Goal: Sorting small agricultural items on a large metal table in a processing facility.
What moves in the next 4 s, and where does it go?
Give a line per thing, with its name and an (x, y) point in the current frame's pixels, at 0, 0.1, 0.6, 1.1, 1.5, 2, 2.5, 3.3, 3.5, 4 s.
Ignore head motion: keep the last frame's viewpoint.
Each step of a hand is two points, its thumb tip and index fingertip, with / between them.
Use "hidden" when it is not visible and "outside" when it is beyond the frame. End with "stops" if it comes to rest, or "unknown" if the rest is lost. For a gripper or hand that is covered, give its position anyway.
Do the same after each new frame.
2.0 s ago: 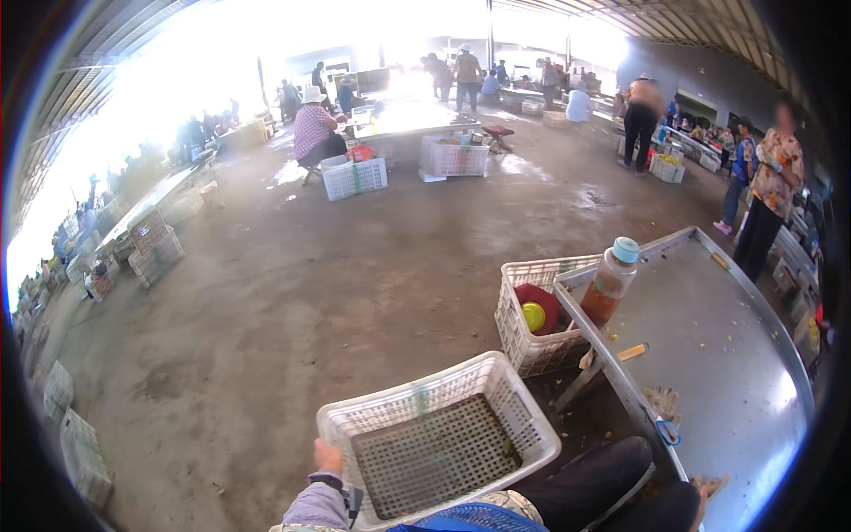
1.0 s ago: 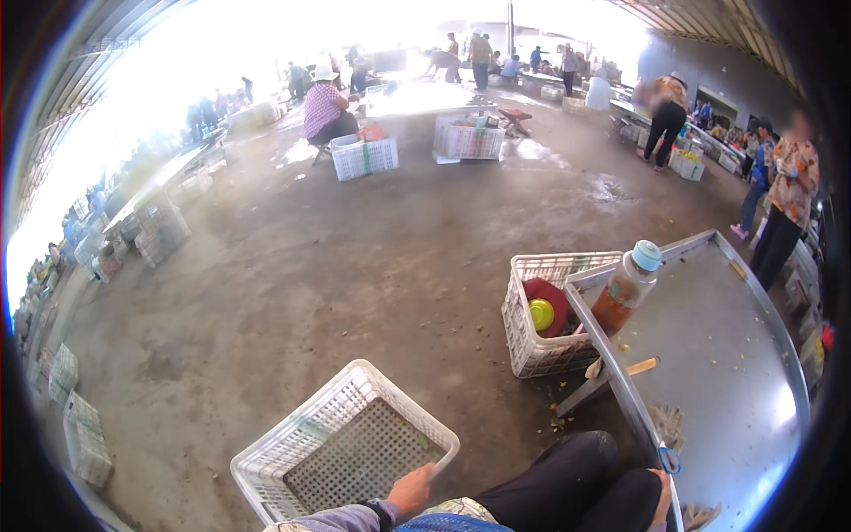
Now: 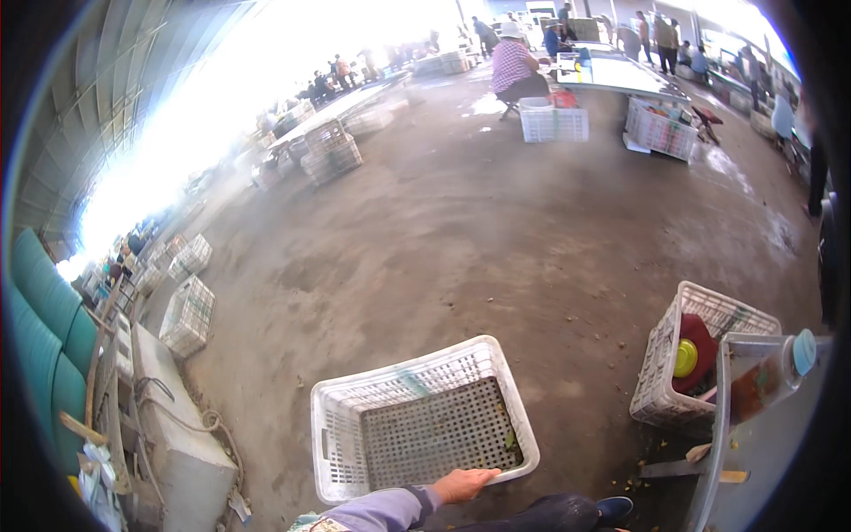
left hand: (482, 485)/(498, 471) (485, 485)/(502, 471) (500, 481)/(515, 467) (504, 476)/(516, 466) (503, 471)/(516, 461) (496, 476)/(510, 465) (494, 480)/(501, 472) stops
right hand: (673, 526)/(661, 522) (673, 527)/(660, 524) outside unknown

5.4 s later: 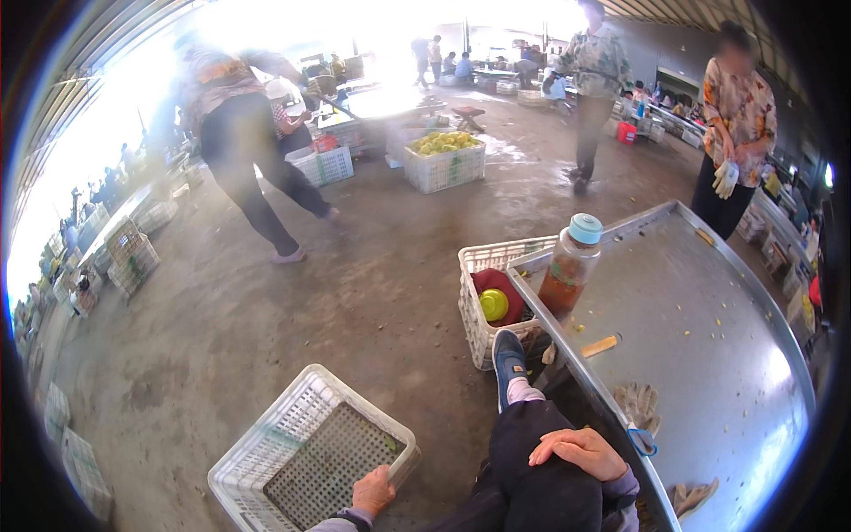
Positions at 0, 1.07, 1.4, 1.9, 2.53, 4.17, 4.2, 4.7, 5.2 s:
empty white plastic crate: (316, 459) (313, 461) (348, 444) (368, 432) (444, 431) stops
clear tea bottle: (568, 271) (568, 271) (568, 271) (568, 271) (568, 271) (574, 286) (576, 286) (614, 297) (669, 347)
light blue bottle lid: (585, 229) (585, 229) (585, 229) (585, 229) (585, 229) (585, 244) (587, 244) (622, 254) (684, 310)
left hand: (392, 483)/(387, 472) (395, 480)/(392, 471) (384, 484)/(382, 471) (381, 480)/(380, 468) (314, 365)/(298, 332) (589, 265)/(588, 231) (590, 267)/(590, 233) (622, 278)/(624, 240) (667, 346)/(696, 296)
right hand: (556, 449)/(543, 461) (562, 447)/(547, 459) (542, 444)/(525, 458) (548, 447)/(532, 462) (544, 441)/(529, 457) (555, 442)/(538, 457) (555, 441)/(537, 457) (551, 436)/(534, 451) (631, 405)/(583, 395)

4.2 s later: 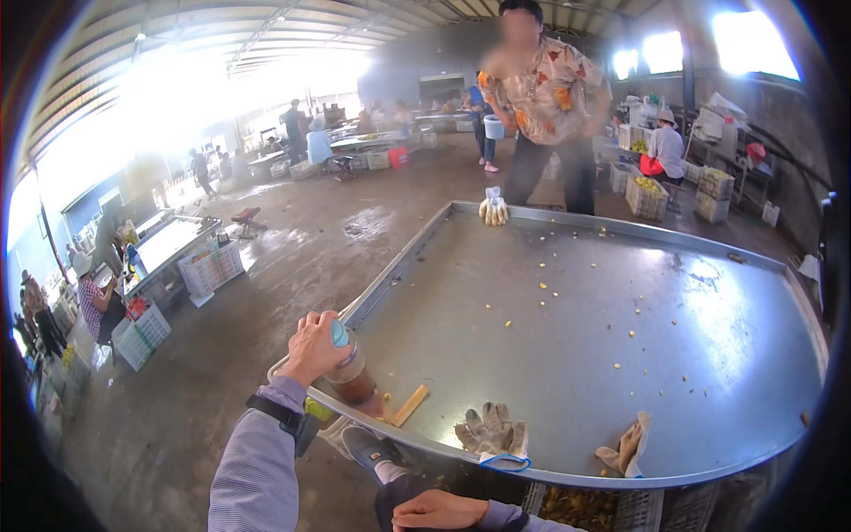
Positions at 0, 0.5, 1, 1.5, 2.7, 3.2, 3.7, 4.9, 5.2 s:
clear tea bottle: (348, 372) (371, 374) (412, 422) (431, 442) (450, 471) (444, 471) (435, 485) (453, 454) (464, 453)
light blue bottle lid: (334, 332) (352, 336) (388, 398) (420, 435) (443, 481) (426, 495) (410, 513) (438, 459) (429, 467)
left hand: (348, 350)/(334, 318) (365, 357)/(354, 316) (400, 430)/(407, 364) (420, 468)/(441, 399) (445, 513)/(475, 459) (436, 522)/(462, 467) outside/(444, 478) (454, 497)/(454, 413) (467, 495)/(467, 415)
right hand: (398, 521)/outside (394, 517)/(398, 530) (463, 446)/(410, 463) (474, 441)/(420, 451) (484, 442)/(443, 441) (479, 442)/(439, 442) (471, 447)/(424, 449) (484, 441)/(435, 439) (487, 442)/(437, 440)

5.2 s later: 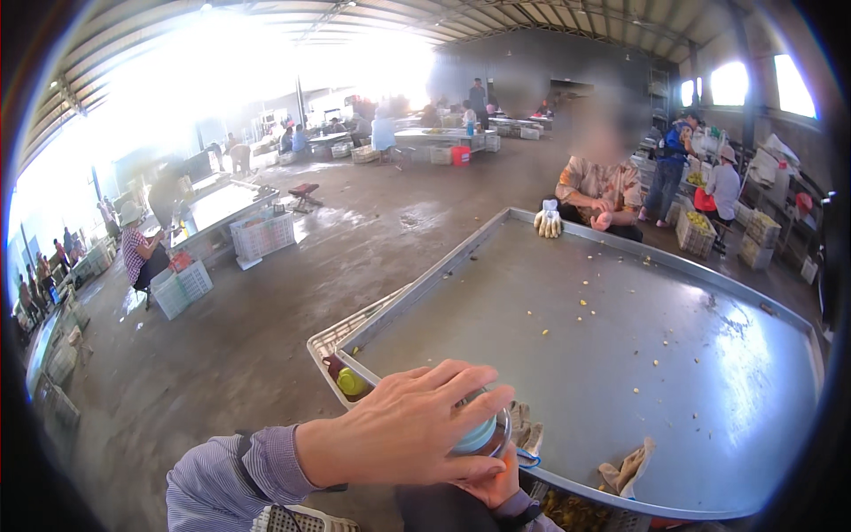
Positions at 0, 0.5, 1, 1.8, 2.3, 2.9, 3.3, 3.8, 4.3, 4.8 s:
clear tea bottle: (485, 435) (472, 443) (480, 449) (468, 436) (466, 441) (469, 442) (464, 443) stops
light blue bottle lid: (469, 424) (454, 433) (468, 442) (443, 423) (439, 432) (444, 431) (439, 433) stops
left hand: (489, 462)/(504, 390) (475, 465)/(489, 412) (481, 462)/(483, 427) (451, 475)/(458, 391) (450, 473)/(459, 390) (462, 477)/(466, 383) (446, 483)/(463, 396) (444, 479)/(471, 399) (441, 476)/(460, 401) (452, 473)/(459, 397)

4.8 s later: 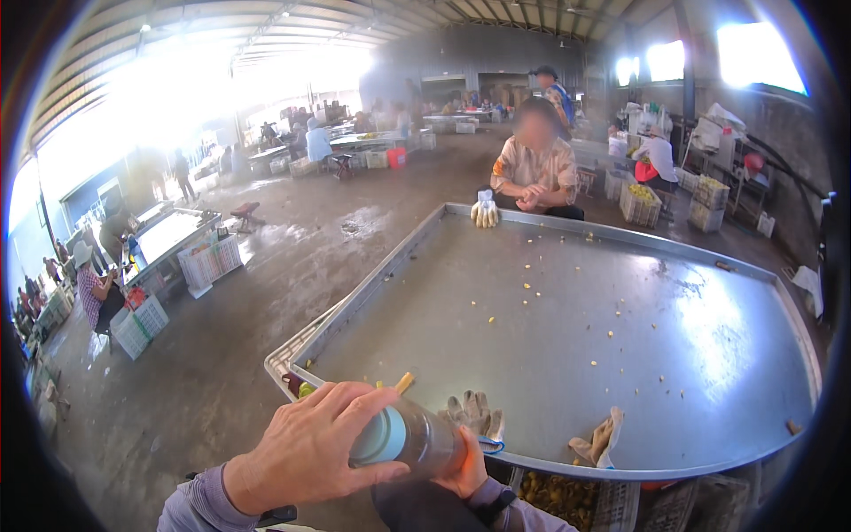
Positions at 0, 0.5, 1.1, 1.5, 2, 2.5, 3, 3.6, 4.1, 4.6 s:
light blue bottle lid: (376, 436) (362, 421) (347, 498) (411, 503) (414, 509) (413, 510) (374, 498) (392, 508) (435, 527) (432, 528)
left hand: (401, 469)/(392, 395) (392, 448)/(369, 371) (343, 491)/(349, 462) (410, 499)/(391, 463) (415, 508)/(394, 461) (411, 509)/(394, 464) (367, 495)/(347, 448) (381, 514)/(378, 465) outside/(442, 483) outside/(438, 493)

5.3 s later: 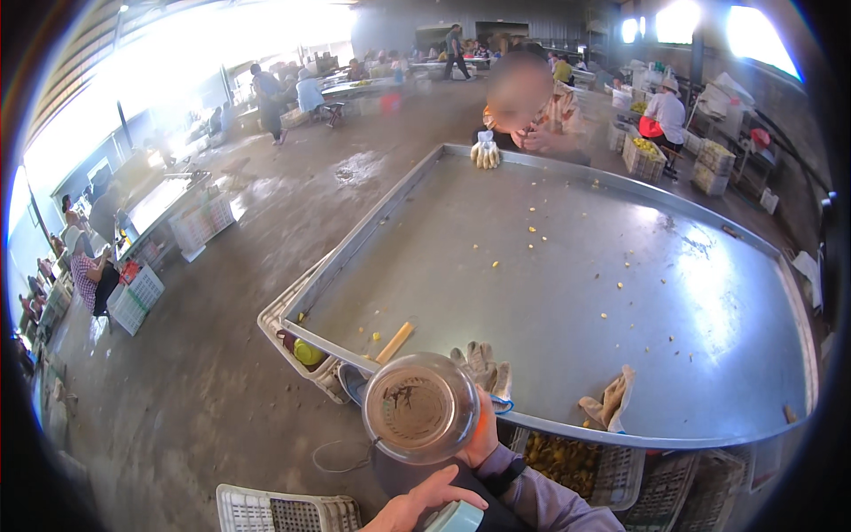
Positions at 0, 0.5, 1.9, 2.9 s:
clear tea bottle: (423, 408) (455, 402) (430, 404) (419, 394)
light blue bottle lid: (453, 519) (503, 504) (528, 504) (516, 502)
left hand: (442, 508)/(471, 473) outside/(523, 447) outside/(559, 476) (531, 524)/(539, 470)

